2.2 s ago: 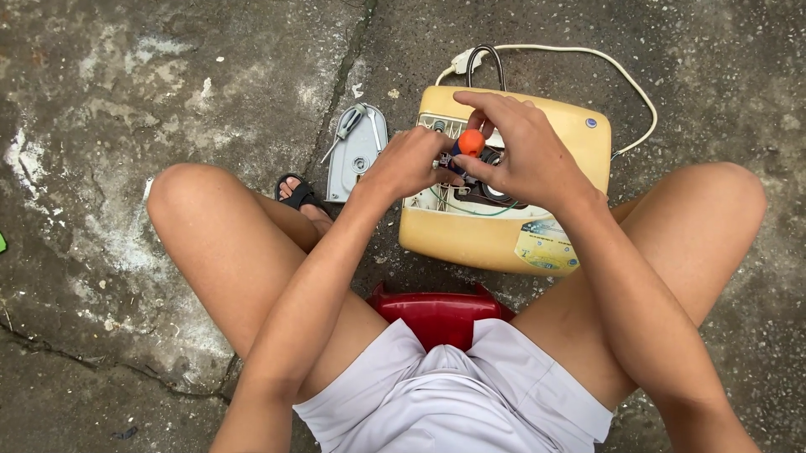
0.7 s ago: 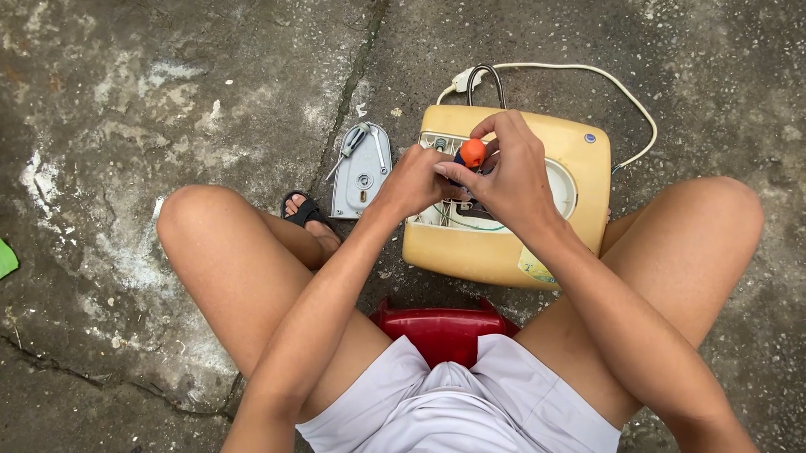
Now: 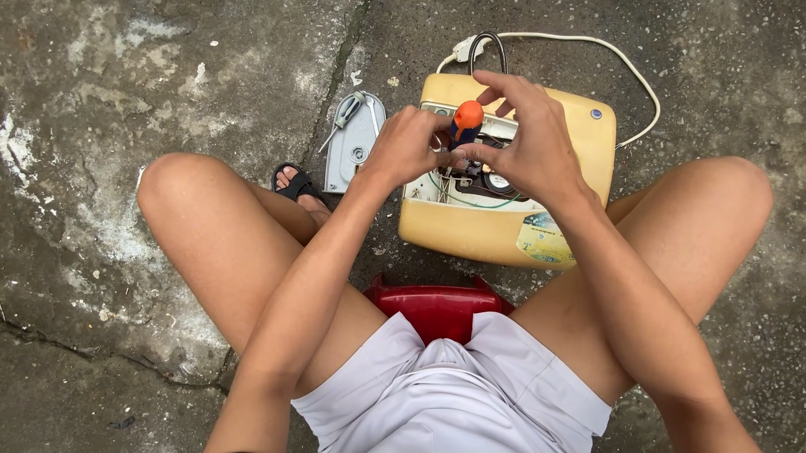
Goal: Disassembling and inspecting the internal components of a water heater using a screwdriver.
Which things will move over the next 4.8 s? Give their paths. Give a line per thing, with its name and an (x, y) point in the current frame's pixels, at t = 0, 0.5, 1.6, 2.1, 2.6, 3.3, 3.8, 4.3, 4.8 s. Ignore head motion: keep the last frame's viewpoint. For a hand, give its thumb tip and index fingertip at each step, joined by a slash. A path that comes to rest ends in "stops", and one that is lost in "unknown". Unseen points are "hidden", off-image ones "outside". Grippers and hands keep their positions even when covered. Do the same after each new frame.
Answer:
orange and blue screwdriver: (465, 125) (464, 119) (465, 131) (471, 139) (483, 133) (476, 129) (478, 128) (533, 97) (577, 79)
left hand: (469, 169)/(452, 144) (460, 163)/(453, 143) (459, 168)/(454, 147) (466, 179)/(457, 148) (481, 175)/(452, 149) (472, 172)/(457, 146) (477, 168)/(459, 141) (427, 167)/(428, 123) (454, 162)/(450, 136)
right hand: (455, 153)/(475, 77) (460, 131)/(489, 121) (466, 135)/(470, 110) (456, 155)/(467, 93) (459, 145)/(488, 116) (461, 146)/(482, 118) (465, 133)/(487, 112) (558, 58)/(582, 49) (635, 25)/(640, 36)

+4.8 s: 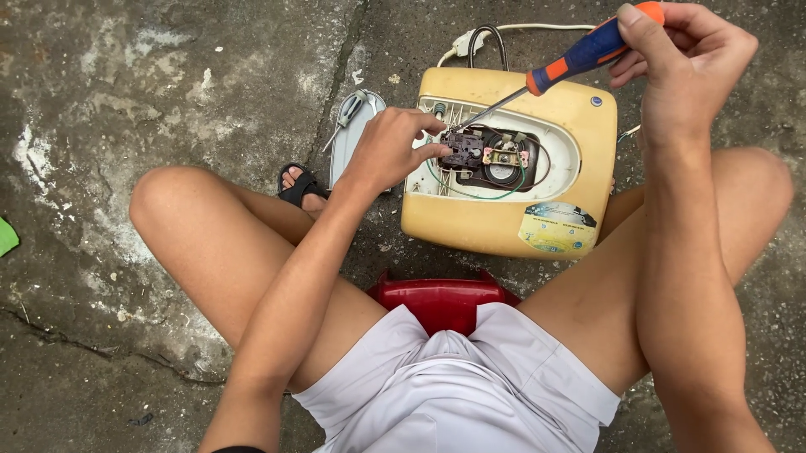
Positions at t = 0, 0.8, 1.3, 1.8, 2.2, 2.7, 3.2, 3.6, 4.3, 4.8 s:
orange and blue screwdriver: (567, 65) (581, 55) (601, 49) (601, 48) (597, 49) (586, 48) (503, 76) (478, 70) (487, 62) (481, 71)
small metal screw: (447, 131) (429, 117) hidden hidden hidden hidden hidden hidden hidden hidden
left hand: (450, 155)/(445, 129) (429, 127)/(424, 126) (356, 155)/(340, 148) (348, 154)/(335, 141) (352, 146)/(333, 138) (373, 126)/(356, 119) (397, 138)/(390, 114) (459, 94)/(473, 45) (477, 85)/(487, 69) (465, 92)/(479, 74)
right hand: (621, 8)/(627, 20) (656, 6)/(664, 29) (689, 16)/(674, 31) (696, 20)/(679, 31) (700, 24)/(674, 36) (660, 14)/(661, 33) (508, 57)/(527, 44) (471, 69)/(484, 45) (478, 73)/(486, 49) (471, 80)/(480, 61)

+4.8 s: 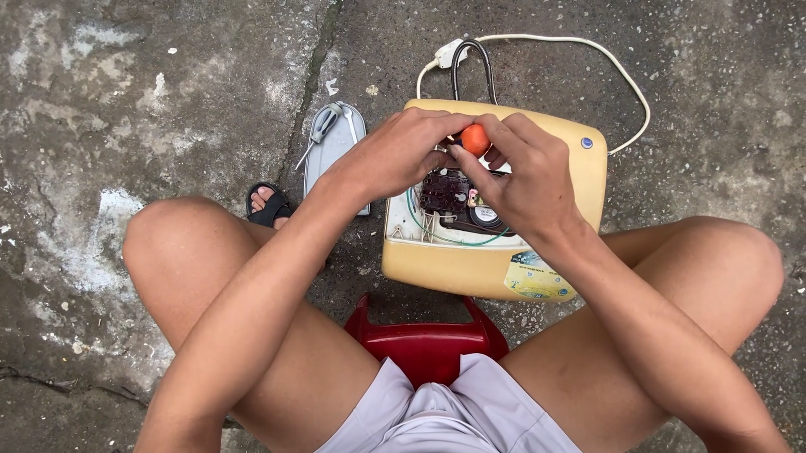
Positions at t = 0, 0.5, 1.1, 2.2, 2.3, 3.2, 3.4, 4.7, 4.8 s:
left hand: (453, 162)/(470, 143) (460, 160)/(470, 142) (459, 161)/(471, 144) (452, 162)/(455, 148) (450, 162)/(452, 149) (450, 168)/(481, 114) (449, 168)/(479, 111) (434, 170)/(445, 116) (438, 175)/(452, 125)
right hand: (460, 147)/(470, 129) (469, 149)/(473, 118) (467, 150)/(477, 123) (463, 151)/(474, 141) (462, 152)/(473, 140) (441, 135)/(492, 131) (436, 151)/(481, 137) (444, 148)/(481, 129) (445, 149)/(480, 131)

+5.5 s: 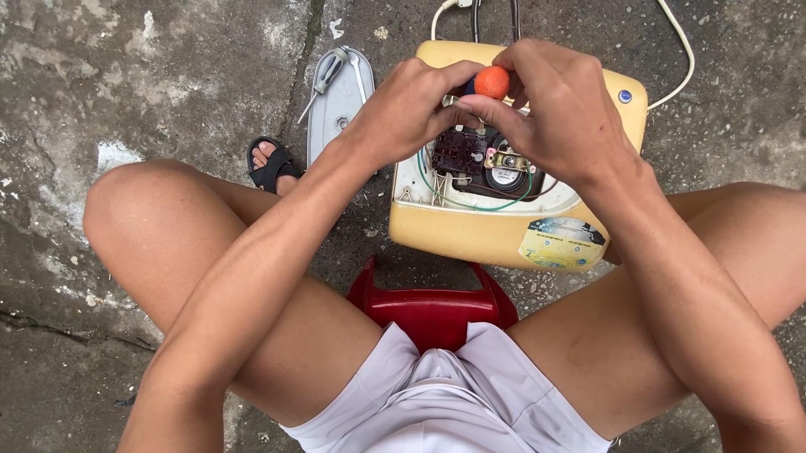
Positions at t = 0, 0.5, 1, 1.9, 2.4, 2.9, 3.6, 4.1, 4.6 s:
orange and blue screwdriver: (485, 86) (485, 90) (493, 87) (483, 95) (467, 95) (503, 96) (494, 112) (487, 88) (497, 110)
left hand: (473, 115)/(481, 84) (465, 113)/(478, 73) (459, 116)/(483, 80) (464, 123)/(471, 122) (464, 120)/(457, 89) (488, 139)/(499, 82) (496, 149)/(505, 88) (487, 126)/(491, 83) (490, 146)/(508, 65)
right hand: (462, 104)/(503, 76) (463, 110)/(500, 78) (469, 72)/(524, 72) (457, 85)/(536, 106) (444, 116)/(505, 78) (501, 122)/(520, 88) (494, 123)/(516, 96) (470, 120)/(513, 80) (497, 115)/(508, 92)

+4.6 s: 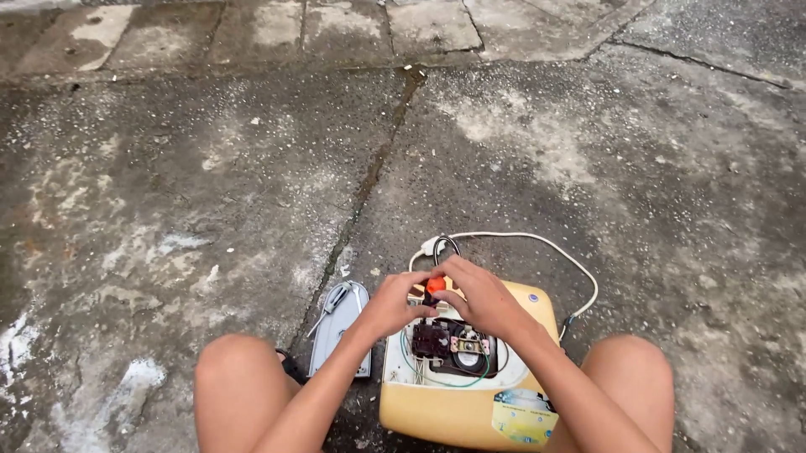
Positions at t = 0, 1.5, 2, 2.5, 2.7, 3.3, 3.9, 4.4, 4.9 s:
left hand: (435, 310)/(438, 269) (434, 310)/(428, 282) (431, 306)/(422, 286) (429, 304)/(426, 272) (429, 301)/(423, 274) (434, 310)/(424, 268) (431, 302)/(427, 273) (426, 298)/(424, 274) (433, 305)/(429, 266)
right hand: (434, 291)/(437, 279) (427, 286)/(438, 274) (420, 286)/(430, 267) (430, 282)/(422, 269) (423, 292)/(426, 264) (427, 285)/(442, 273) (425, 286)/(433, 266) (423, 290)/(429, 261) (428, 286)/(425, 265)

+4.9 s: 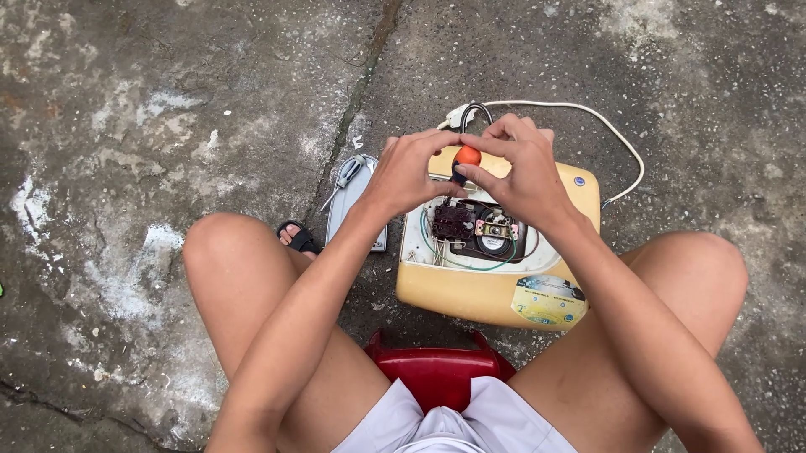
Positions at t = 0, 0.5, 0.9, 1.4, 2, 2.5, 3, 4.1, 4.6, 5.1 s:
left hand: (466, 194)/(466, 144) (467, 187)/(467, 148) (461, 191)/(468, 149) (464, 192)/(466, 161) (462, 196)/(474, 164) (471, 203)/(463, 167) (456, 192)/(462, 166) (463, 190)/(459, 164) stops
right hand: (463, 170)/(462, 143) (460, 171)/(472, 131) (473, 163)/(467, 149) (463, 177)/(471, 133) (478, 176)/(457, 135) (468, 178)/(463, 142) (478, 175)/(459, 144) (453, 176)/(457, 134) (466, 165)/(467, 148) (456, 174)/(461, 153)

